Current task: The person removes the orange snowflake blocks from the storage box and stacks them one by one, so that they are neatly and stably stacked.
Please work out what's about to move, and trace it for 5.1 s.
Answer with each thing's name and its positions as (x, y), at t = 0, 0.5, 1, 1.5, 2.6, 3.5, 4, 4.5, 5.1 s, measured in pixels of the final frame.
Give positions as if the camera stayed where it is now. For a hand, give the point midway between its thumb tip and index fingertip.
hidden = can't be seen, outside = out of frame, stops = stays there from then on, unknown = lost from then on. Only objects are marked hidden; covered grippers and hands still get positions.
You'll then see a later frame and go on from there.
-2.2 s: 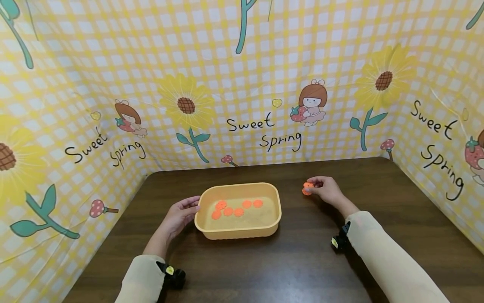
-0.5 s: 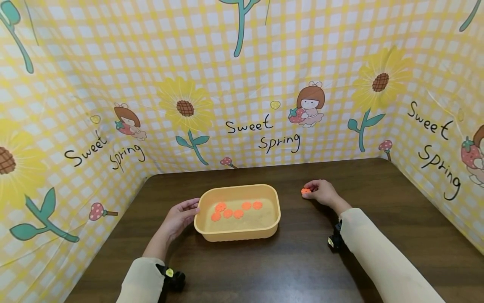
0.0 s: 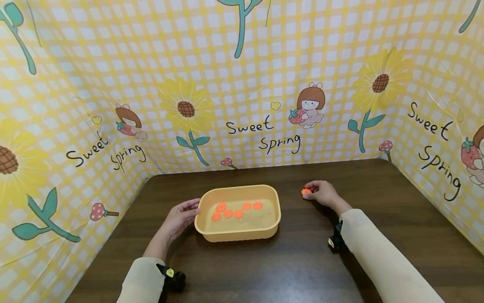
right hand: (296, 191) (295, 187) (286, 182) (269, 181) (231, 196) (229, 210) (229, 214) stops

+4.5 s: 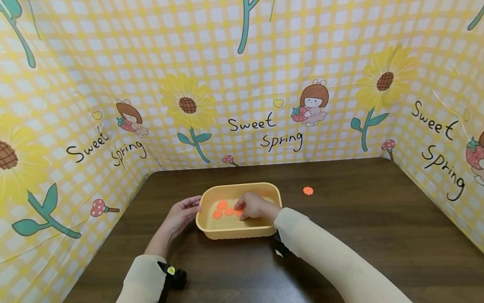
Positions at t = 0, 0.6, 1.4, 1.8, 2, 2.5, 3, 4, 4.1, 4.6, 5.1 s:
orange snowflake block: (240, 212) (239, 213) (242, 207) (246, 201) (247, 199) (251, 193) (264, 186) (295, 182) (298, 182) (306, 182) (307, 185)
right hand: (230, 213) (230, 214) (233, 208) (235, 202) (236, 200) (241, 194) (253, 187) (284, 182) (286, 181) (294, 182) (296, 184)

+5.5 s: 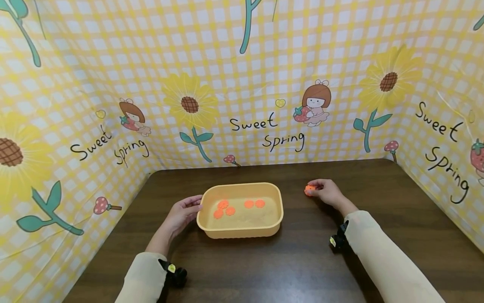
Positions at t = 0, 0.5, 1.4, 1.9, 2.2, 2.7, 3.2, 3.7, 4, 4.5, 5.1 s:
right hand: (298, 187) (298, 188) (298, 189) (298, 189) (298, 188) (298, 186) (289, 182) (271, 179) (260, 180) (244, 186) (240, 192)

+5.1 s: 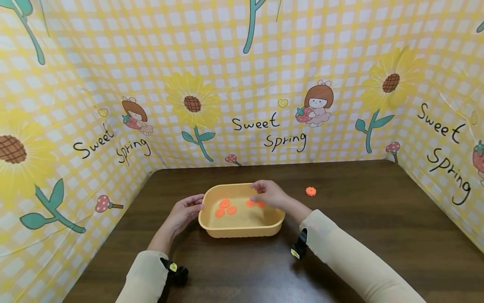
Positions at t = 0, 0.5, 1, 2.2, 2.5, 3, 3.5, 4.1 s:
orange snowflake block: (262, 205) hidden hidden (248, 207) (247, 209) (246, 213) stops
right hand: (242, 191) (242, 196) (242, 200) (235, 206) (237, 209) (237, 213) stops

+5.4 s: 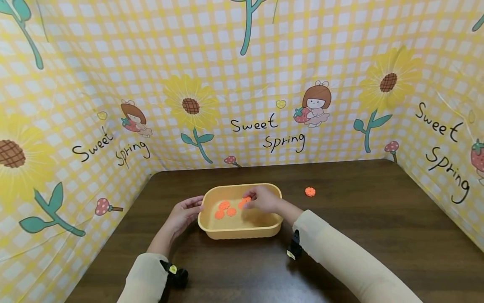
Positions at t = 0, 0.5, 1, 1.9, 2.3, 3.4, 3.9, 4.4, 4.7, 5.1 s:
orange snowflake block: (247, 200) (253, 193) (266, 185) (296, 182) (306, 183) (310, 188) stops
right hand: (236, 201) (242, 193) (254, 185) (285, 182) (295, 182) (300, 187) stops

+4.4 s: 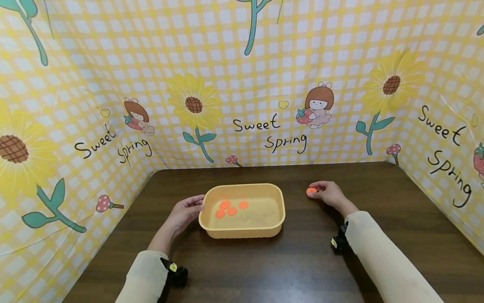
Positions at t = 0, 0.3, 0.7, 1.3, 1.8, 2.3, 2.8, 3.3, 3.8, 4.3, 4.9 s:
right hand: (300, 190) (300, 190) (300, 191) (300, 187) (297, 183) (285, 178) (268, 178) (248, 183) (237, 191) (234, 197) (233, 204)

